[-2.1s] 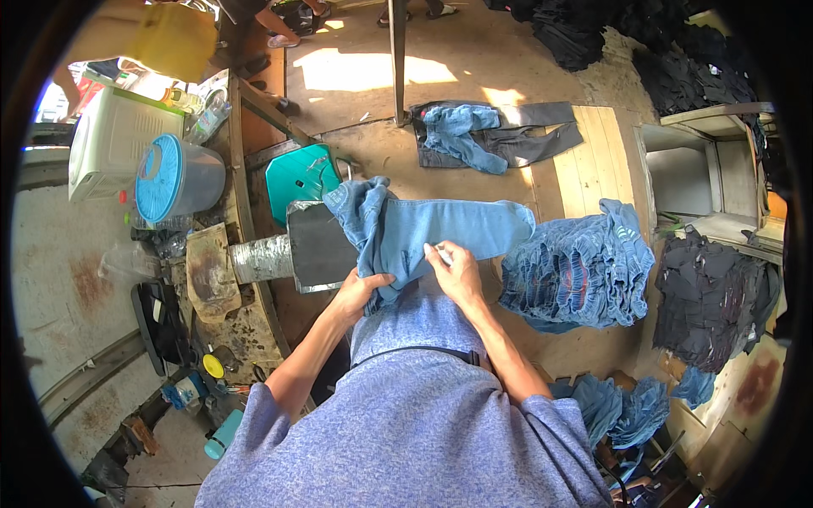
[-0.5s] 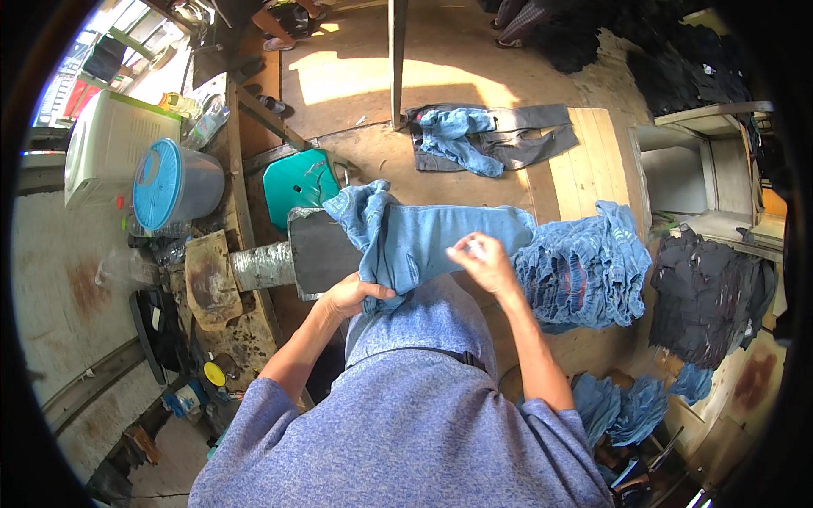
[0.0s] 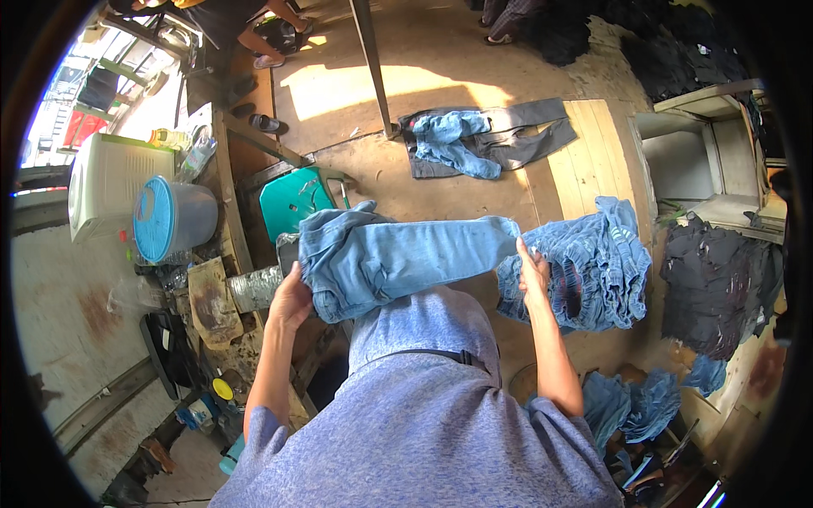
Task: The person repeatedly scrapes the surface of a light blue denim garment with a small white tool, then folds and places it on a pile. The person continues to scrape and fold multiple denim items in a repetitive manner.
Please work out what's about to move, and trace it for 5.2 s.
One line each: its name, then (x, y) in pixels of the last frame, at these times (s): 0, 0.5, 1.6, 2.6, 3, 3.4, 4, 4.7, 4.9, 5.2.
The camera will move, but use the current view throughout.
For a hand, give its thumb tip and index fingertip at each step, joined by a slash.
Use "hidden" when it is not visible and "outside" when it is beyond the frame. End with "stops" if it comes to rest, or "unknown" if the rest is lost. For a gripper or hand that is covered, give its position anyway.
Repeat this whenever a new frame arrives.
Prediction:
small white scraping tool: (535, 255) (648, 202) (476, 240) (304, 259) (258, 265) (216, 289) (233, 282) (252, 273) stops
light blue jeans: (400, 258) (525, 226) (447, 136) stops
left hand: (298, 263)/(316, 255) (430, 220)/(433, 210) (482, 244)/(477, 233) (267, 293)/(275, 285) (279, 284)/(292, 274) (260, 285)/(273, 268) (244, 303)/(254, 288) (252, 272)/(258, 260) stops
right hand: (516, 245)/(521, 257) (637, 184)/(635, 204) (480, 250)/(475, 242) (275, 296)/(277, 288) (260, 272)/(265, 258) (220, 299)/(218, 284) (233, 295)/(228, 287) (255, 279)/(254, 271) (260, 277)/(257, 270) (258, 280)/(250, 273)

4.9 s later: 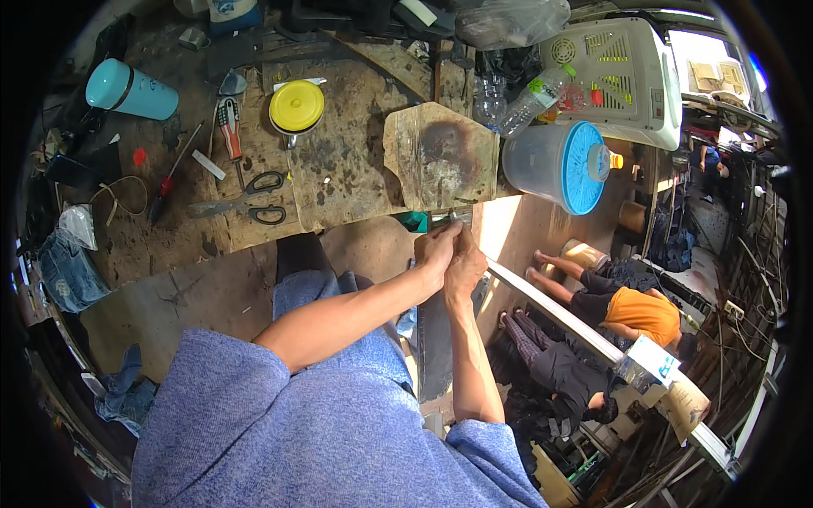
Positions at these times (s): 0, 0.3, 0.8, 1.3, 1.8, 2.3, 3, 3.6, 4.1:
small white scraping tool: (453, 218) (454, 217) (452, 215) (475, 244) (471, 278) (468, 295) (465, 320) (447, 393) (437, 401)
left hand: (456, 220)/(462, 226) (456, 222)/(461, 227) (453, 219)/(458, 225) (469, 251)/(470, 240) (466, 265)/(468, 265) (465, 280)/(464, 279) (466, 304)/(463, 303) (452, 382)/(448, 380) (442, 390)/(438, 389)
right hand: (455, 237)/(458, 226) (454, 236)/(460, 220) (452, 234)/(454, 221) (474, 253)/(466, 246) (473, 286)/(472, 278) (474, 305)/(472, 297) (470, 329)/(469, 318) (450, 403)/(450, 394) (439, 411)/(438, 402)

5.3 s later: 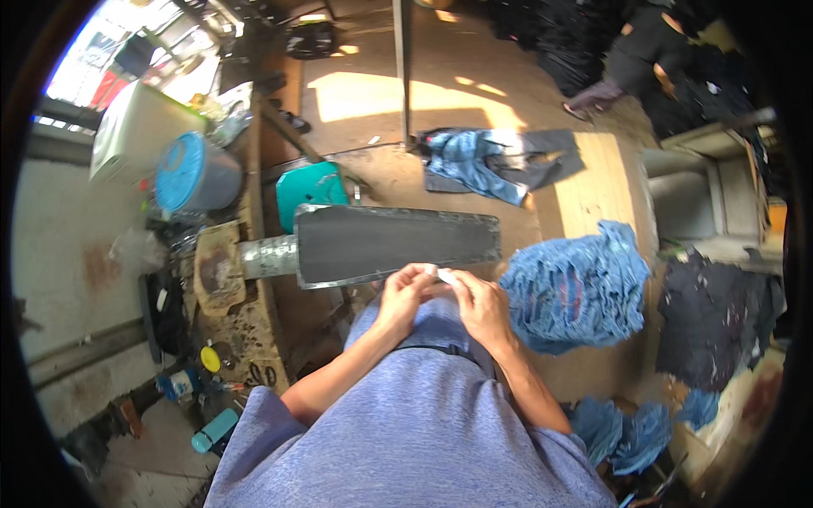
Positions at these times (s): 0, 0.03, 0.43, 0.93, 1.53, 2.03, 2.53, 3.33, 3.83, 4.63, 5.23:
small white scraping tool: (446, 276) (447, 274) (451, 271) (443, 272) (438, 278) (436, 282) (433, 283) (452, 276) (661, 285) (683, 283) hidden
light blue jeans: hidden hidden hidden hidden hidden hidden hidden hidden (626, 270) (644, 268) (516, 158)
left hand: (431, 265)/(437, 266) (432, 265)/(438, 267) (435, 264)/(442, 262) (429, 264)/(436, 265) (425, 271)/(431, 272) (421, 274)/(427, 275) (417, 275)/(424, 277) (413, 267)/(427, 262) (418, 256)/(426, 255) (535, 235)/(531, 240) (502, 163)/(514, 170)
right hand: (457, 275)/(452, 268) (457, 276)/(451, 269) (456, 273)/(451, 267) (447, 275)/(443, 266) (444, 282)/(439, 274) (442, 286)/(438, 277) (438, 288)/(435, 279) (453, 281)/(446, 279) (648, 277)/(650, 286) (672, 266)/(681, 277) (515, 216)/(528, 205)

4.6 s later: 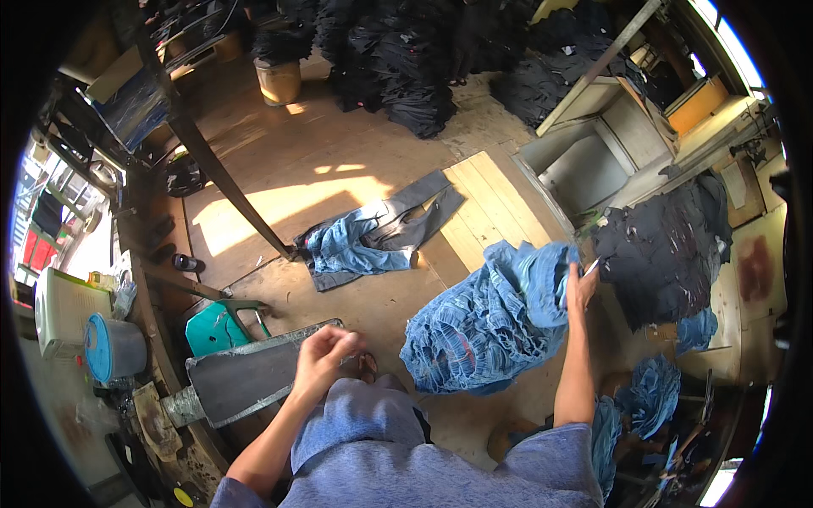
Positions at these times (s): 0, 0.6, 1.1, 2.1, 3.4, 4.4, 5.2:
small white scraping tool: (591, 269) hidden hidden (387, 310) (339, 279) (382, 293) (305, 332)
light blue jeans: (540, 279) (346, 253) (334, 347) (268, 371) (289, 364) (290, 366) (270, 368)
left hand: (355, 336)/(358, 340) (335, 264)/(352, 263) (313, 330)/(329, 332) (216, 382)/(204, 370) (281, 376)/(274, 354) (239, 377)/(254, 382) (263, 372)/(249, 337)
right hand: (569, 261)/(587, 263) (367, 307)/(371, 293) (319, 391)/(339, 378) (362, 321)/(375, 304) (327, 282)/(338, 282) (365, 299)/(387, 296) (296, 333)/(304, 334)

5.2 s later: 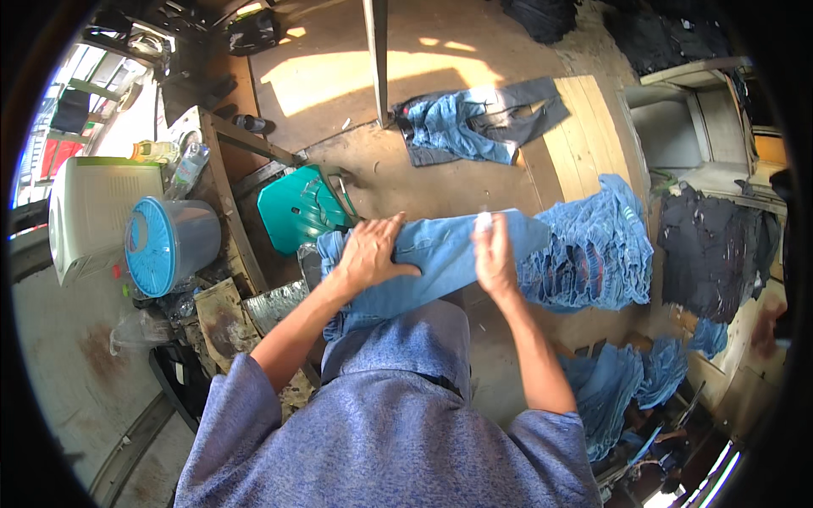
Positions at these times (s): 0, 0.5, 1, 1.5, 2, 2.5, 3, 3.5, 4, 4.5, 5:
small white scraping tool: (484, 224) (441, 284) (399, 284) (386, 260) (383, 264) (385, 264) (388, 258) (390, 258) (391, 261) (394, 267) (390, 268)
left hand: (416, 265)/(398, 218) (396, 262)/(389, 246) (379, 256)/(372, 234) (382, 248)/(375, 230) stops
right hand: (476, 224)/(477, 224) (432, 285)/(447, 271) (393, 284)/(396, 271) (386, 268)/(386, 259) (383, 270)/(383, 261) (386, 269)/(386, 262) (388, 264)/(388, 257) (391, 265)/(390, 258) (393, 267)/(392, 261) stops

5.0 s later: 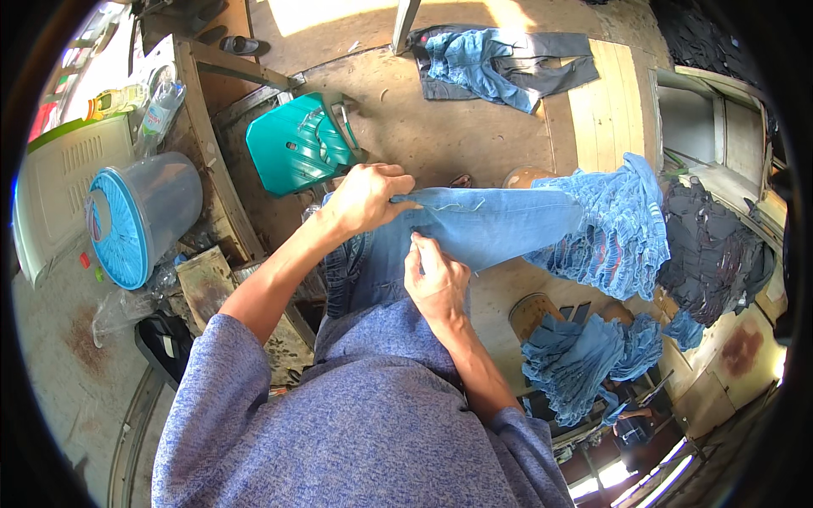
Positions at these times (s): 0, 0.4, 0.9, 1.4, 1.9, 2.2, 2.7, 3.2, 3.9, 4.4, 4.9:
small white scraping tool: (414, 241) (416, 240) (420, 235) (421, 232) (420, 235) (423, 233) (419, 238) (493, 290) (482, 225) (484, 260) (479, 230)
light blue jeans: (448, 230) (450, 229) (452, 228) (451, 228) (452, 229) (455, 228) (457, 227) (462, 240) (460, 231) stops
left hand: (410, 210)/(399, 193) (411, 207)/(397, 193) (411, 207)/(397, 193) (413, 206)/(398, 193) (413, 205)/(399, 193) (413, 205)/(397, 193) (415, 206)/(394, 193) (478, 219)/(474, 202) (486, 198)/(460, 182) stops
right hand: (414, 247)/(415, 237) (417, 247)/(417, 238) (419, 243)/(421, 233) (421, 241)/(422, 234) (421, 245)/(422, 236) (422, 242)/(424, 232) (422, 248)/(421, 240) (487, 288)/(491, 277) (481, 229)/(485, 218) (482, 258)/(485, 249) (479, 241)/(480, 233)

